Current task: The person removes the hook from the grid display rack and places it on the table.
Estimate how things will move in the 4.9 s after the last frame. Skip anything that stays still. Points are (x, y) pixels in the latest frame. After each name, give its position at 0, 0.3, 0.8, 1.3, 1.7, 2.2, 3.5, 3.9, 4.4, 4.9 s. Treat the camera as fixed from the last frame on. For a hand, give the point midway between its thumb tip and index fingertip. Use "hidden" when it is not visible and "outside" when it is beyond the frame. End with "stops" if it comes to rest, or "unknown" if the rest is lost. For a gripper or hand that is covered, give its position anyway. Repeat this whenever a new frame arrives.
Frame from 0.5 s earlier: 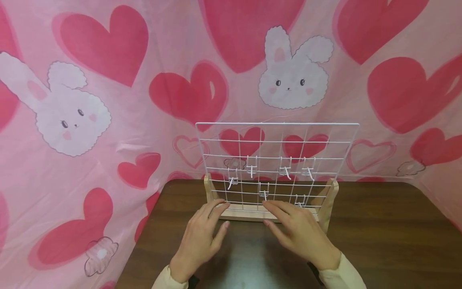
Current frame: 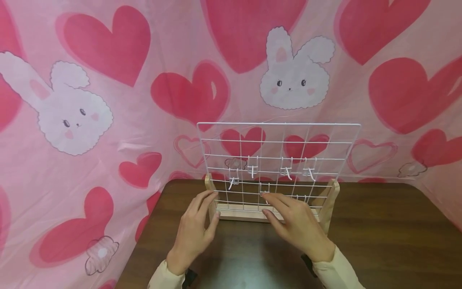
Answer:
white wire hook: (253, 167) (253, 167) (253, 167) (253, 167) (253, 167) (253, 167) (252, 164) (252, 166) (246, 179) (245, 194)
left hand: (218, 205) (211, 198) (206, 190) (206, 182) stops
right hand: (262, 204) (261, 199) (259, 193) (256, 182) (255, 181) (251, 178) (247, 176) (248, 179) (250, 190) (252, 206)

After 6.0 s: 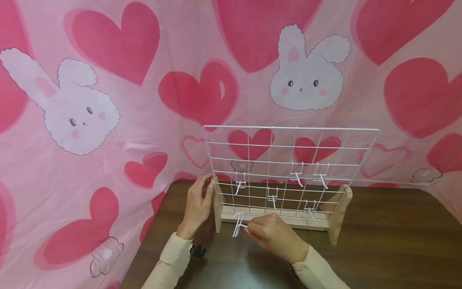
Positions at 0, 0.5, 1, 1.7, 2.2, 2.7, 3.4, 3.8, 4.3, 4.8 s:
white wire hook: (239, 225) (233, 226) (231, 234) (229, 240) (229, 240) (230, 240) stops
right hand: (250, 236) (244, 236) (241, 241) (238, 244) (236, 244) (239, 247) (239, 247) (238, 240) (236, 232) (236, 221)

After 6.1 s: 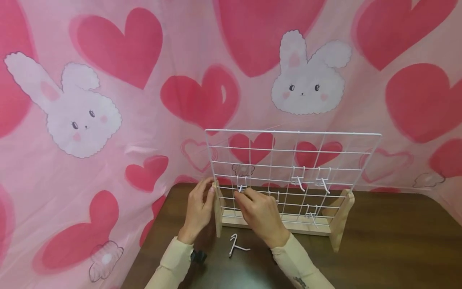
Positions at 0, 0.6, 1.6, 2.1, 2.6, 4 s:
white wire hook: (242, 186) (241, 184) (240, 205) (243, 216) (247, 229) (259, 245)
right hand: (235, 198) (237, 196) (244, 220) (249, 231) (257, 243) (269, 253)

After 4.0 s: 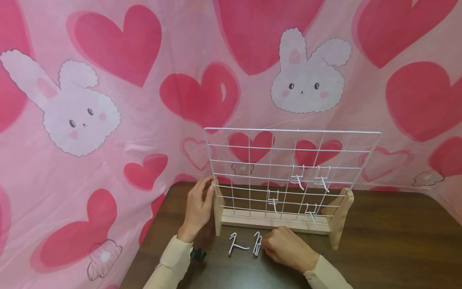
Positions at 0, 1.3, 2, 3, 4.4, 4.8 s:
right hand: (268, 252) (269, 256) (270, 255) (276, 241) (304, 190) (300, 187)

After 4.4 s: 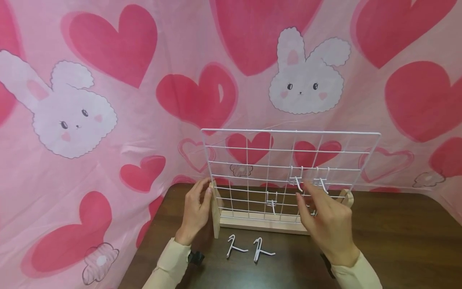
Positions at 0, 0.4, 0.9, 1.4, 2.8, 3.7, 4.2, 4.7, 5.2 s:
white wire hook: (296, 178) (296, 178) (296, 178) (298, 175) (295, 213) (289, 240) (285, 247) (283, 252) (282, 251)
right hand: (303, 191) (298, 188) (300, 188) (300, 188) (301, 231) (301, 253) (299, 261) (297, 264) (295, 260)

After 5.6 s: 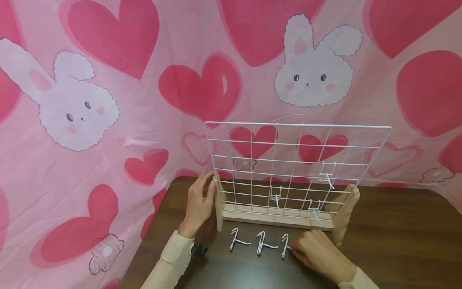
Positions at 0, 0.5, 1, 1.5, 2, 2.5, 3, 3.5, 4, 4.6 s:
right hand: (298, 256) (299, 258) (299, 258) (294, 249) (306, 228) (314, 215) (332, 201) (334, 194) (330, 188) (332, 187)

